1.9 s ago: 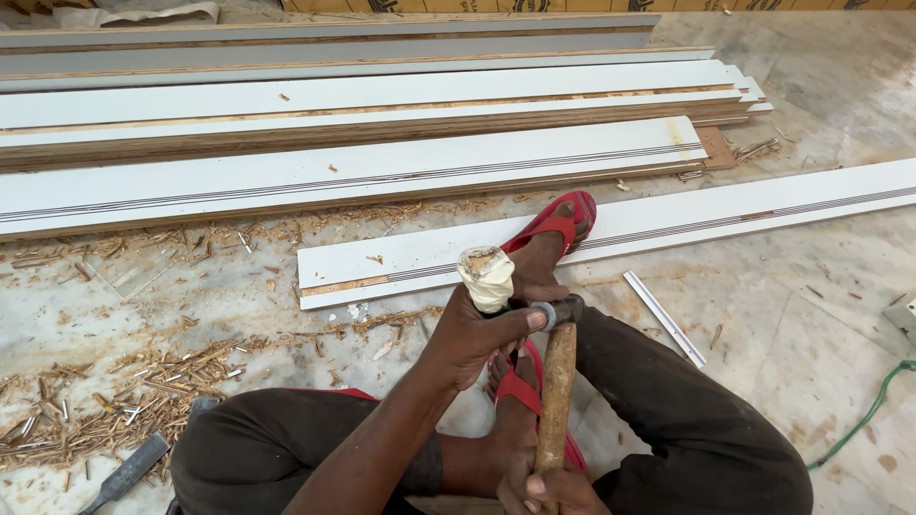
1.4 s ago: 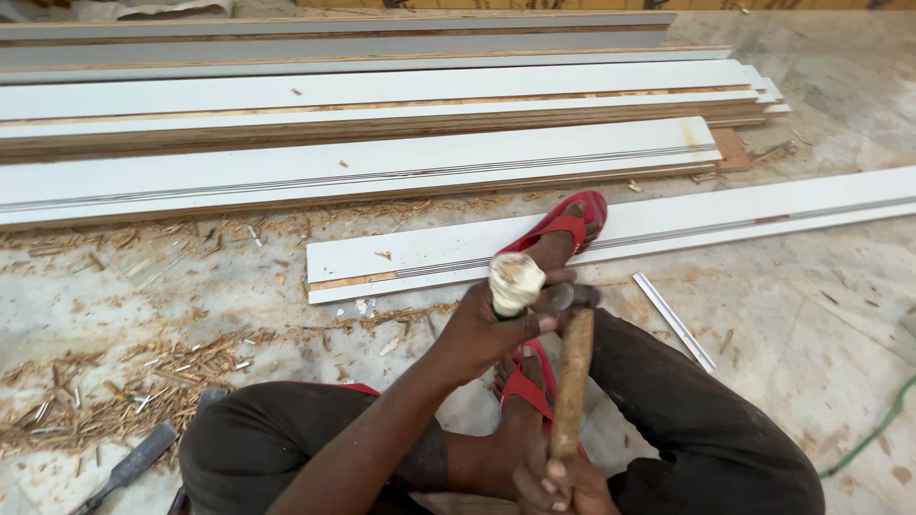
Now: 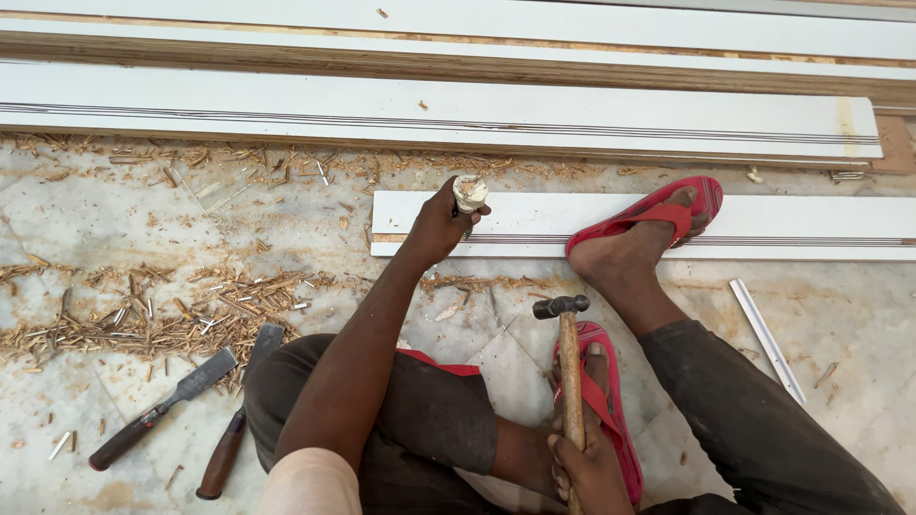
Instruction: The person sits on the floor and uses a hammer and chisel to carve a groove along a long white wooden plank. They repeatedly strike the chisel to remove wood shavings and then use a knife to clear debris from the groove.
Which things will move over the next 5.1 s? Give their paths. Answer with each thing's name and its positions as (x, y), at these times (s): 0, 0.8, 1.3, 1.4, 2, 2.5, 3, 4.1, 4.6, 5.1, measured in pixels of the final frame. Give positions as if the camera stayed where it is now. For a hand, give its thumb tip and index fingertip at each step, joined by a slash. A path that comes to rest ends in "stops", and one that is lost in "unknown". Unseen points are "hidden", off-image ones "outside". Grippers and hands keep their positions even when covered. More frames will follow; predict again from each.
ball-peen hammer with wooden handle: (570, 375) (569, 374) (567, 371) (566, 371) (566, 370) (564, 369) (563, 369) (582, 301) (555, 266) (548, 283)
right hand: (551, 441)/(556, 424) (552, 438)/(556, 423) (550, 437)/(554, 422) (550, 437)/(553, 422) (550, 437)/(553, 420) (550, 436)/(551, 424) (550, 437)/(552, 423) (569, 364)/(573, 351) (550, 313)/(557, 315) (546, 317)/(553, 317)

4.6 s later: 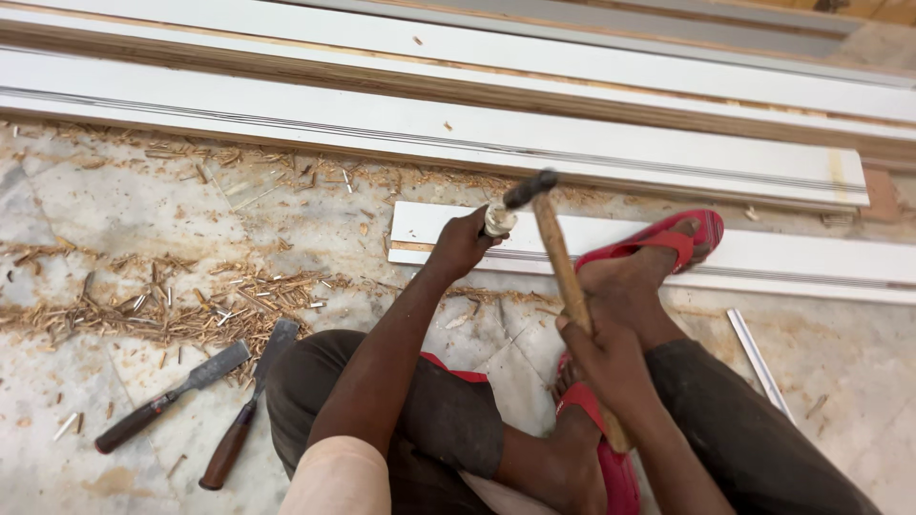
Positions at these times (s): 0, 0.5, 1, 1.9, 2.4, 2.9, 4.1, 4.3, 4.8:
ball-peen hammer with wooden handle: (568, 282) (560, 298) (633, 296) (651, 273) (630, 281) (629, 286) (608, 296) (615, 293) (560, 309)
chisel with white-taped handle: (494, 226) (490, 233) (513, 230) (510, 233) (511, 241) (506, 246) (495, 231) stops
left hand: (500, 239)/(499, 217) (502, 241)/(499, 224) (513, 244)/(507, 233) (507, 246)/(507, 233) (501, 251)/(503, 242) (495, 252)/(499, 246) (494, 242)/(491, 233) stops
right hand: (563, 326)/(568, 329) (557, 330)/(563, 331) (620, 326)/(609, 333) (629, 307)/(621, 316) (608, 308)/(602, 318) (599, 313)/(592, 318) (592, 314)/(588, 327) (599, 313)/(595, 331) (547, 323)/(545, 334)

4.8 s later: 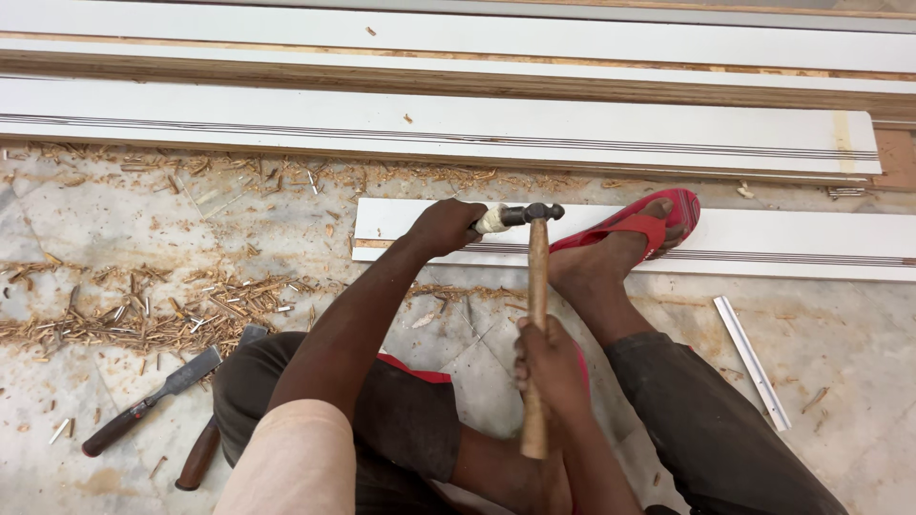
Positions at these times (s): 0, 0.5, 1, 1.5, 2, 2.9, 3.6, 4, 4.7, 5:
ball-peen hammer with wooden handle: (538, 303) (551, 307) (509, 329) (574, 302) (599, 293) (526, 316) (627, 280) (539, 299) (539, 306) (562, 312)
chisel with white-taped handle: (481, 223) (491, 232) (432, 245) (462, 220) (476, 227) (467, 231) (467, 227) (465, 230) (398, 210) (453, 200)
left hand: (482, 236)/(481, 224) (481, 242)/(483, 233) (423, 244)/(429, 239) (463, 235)/(460, 221) (473, 241)/(472, 228) (463, 242)/(463, 229) (466, 240)/(465, 229) (461, 243)/(463, 231) (401, 223)/(397, 210) (467, 211)/(463, 192)
right hand: (524, 319)/(524, 330) (534, 320)/(534, 332) (501, 341)/(499, 352) (556, 316)/(556, 326) (577, 312)/(575, 321) (510, 331)/(513, 342) (592, 310)/(588, 317) (522, 323)/(523, 334) (522, 327)/(522, 334) (543, 325)/(547, 338)

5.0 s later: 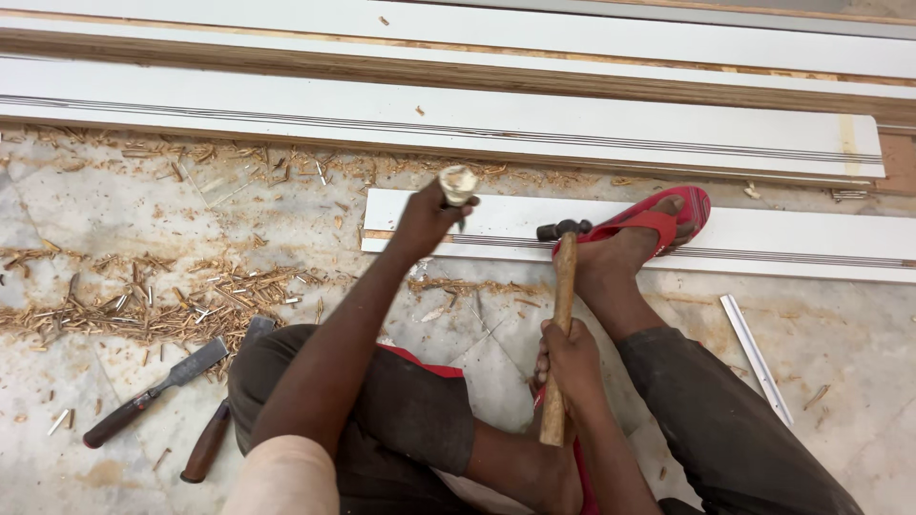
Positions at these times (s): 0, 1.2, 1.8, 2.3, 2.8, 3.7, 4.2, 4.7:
ball-peen hammer with wooden handle: (563, 309) (549, 310) (577, 261) (557, 267) (541, 249) (524, 268) (562, 276) (561, 268)
chisel with white-taped handle: (455, 196) (507, 198) (508, 192) (498, 199) (477, 198) (475, 200) (508, 205) (507, 200)
left hand: (468, 207)/(465, 189) (511, 212)/(499, 210) (512, 209)/(502, 206) (508, 211)/(502, 202) (497, 209)/(495, 195) (486, 221)/(481, 212) (507, 223)/(500, 215) (509, 219)/(502, 212)
right hand: (544, 321)/(547, 334) (536, 330)/(539, 341) (550, 319)/(556, 315) (545, 319)/(557, 311) (544, 311)/(559, 304) (512, 337)/(536, 322) (534, 321)/(547, 317) (536, 321)/(549, 317)

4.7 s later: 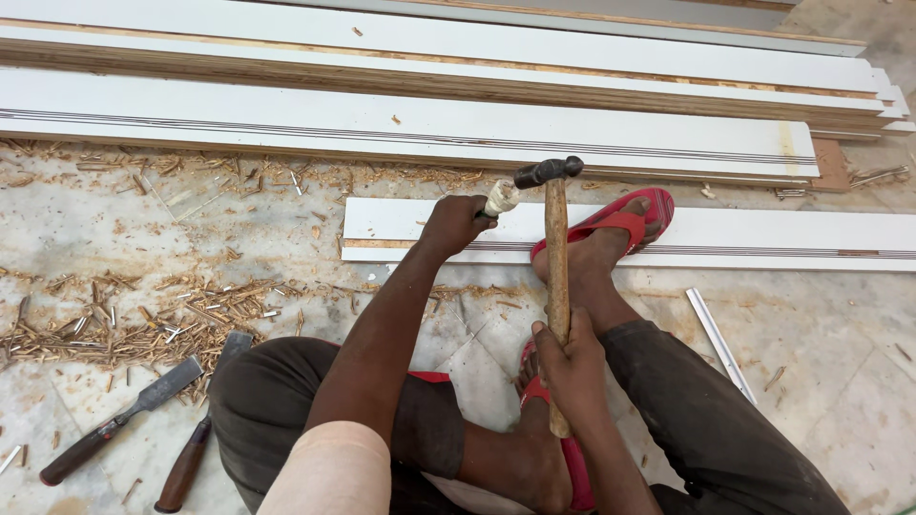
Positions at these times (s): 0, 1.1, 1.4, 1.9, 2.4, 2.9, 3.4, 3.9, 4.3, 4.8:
ball-peen hammer with wooden handle: (558, 272) (774, 190) (558, 279) (559, 288) (565, 293) (569, 298) (554, 309) (612, 285) (613, 277) (545, 298)
chisel with white-taped handle: (494, 205) (494, 204) (490, 207) (493, 210) (497, 222) (500, 230) (457, 239) (474, 203) (482, 213) (485, 221)
left hand: (496, 223)/(488, 216) (497, 221)/(489, 215) (495, 223)/(487, 216) (493, 227)/(485, 219) (491, 234)/(484, 227) (485, 241)/(482, 235) (445, 246)/(444, 241) (475, 222)/(468, 213) (480, 229)/(474, 221) (477, 235)/(473, 226)
right hand: (536, 326)/(547, 321) (664, 304)/(684, 289) (563, 324)/(568, 323) (550, 329)/(552, 319) (557, 333)/(558, 320) (550, 331)/(551, 330) (539, 341)/(540, 340) (582, 323)/(585, 316) (582, 322)/(584, 310) (529, 333)/(534, 329)

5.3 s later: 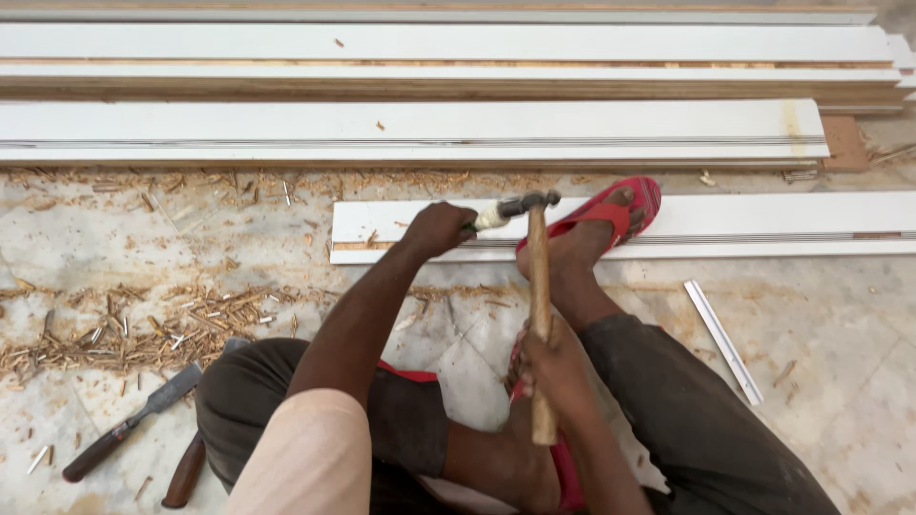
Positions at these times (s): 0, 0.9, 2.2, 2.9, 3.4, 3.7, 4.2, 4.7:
ball-peen hammer with wooden handle: (540, 293) (535, 308) (553, 290) (555, 267) (550, 255) (546, 254) (536, 271) (539, 280)
chisel with white-taped handle: (481, 220) (478, 239) (450, 206) (452, 211) (459, 212) (458, 216) (470, 216) (485, 208)
left hand: (474, 236)/(469, 229) (466, 250)/(463, 243) (461, 222)/(455, 209) (463, 224)/(457, 213) (468, 225)/(461, 210) (467, 228)/(461, 215) (473, 232)/(468, 221) (480, 226)/(479, 213)
right hand: (523, 331)/(530, 329) (518, 345)/(520, 341) (532, 329)/(536, 324) (533, 333)/(538, 319) (541, 322)/(556, 318) (527, 317)/(539, 305) (521, 331)/(535, 318) (528, 330)/(533, 318)

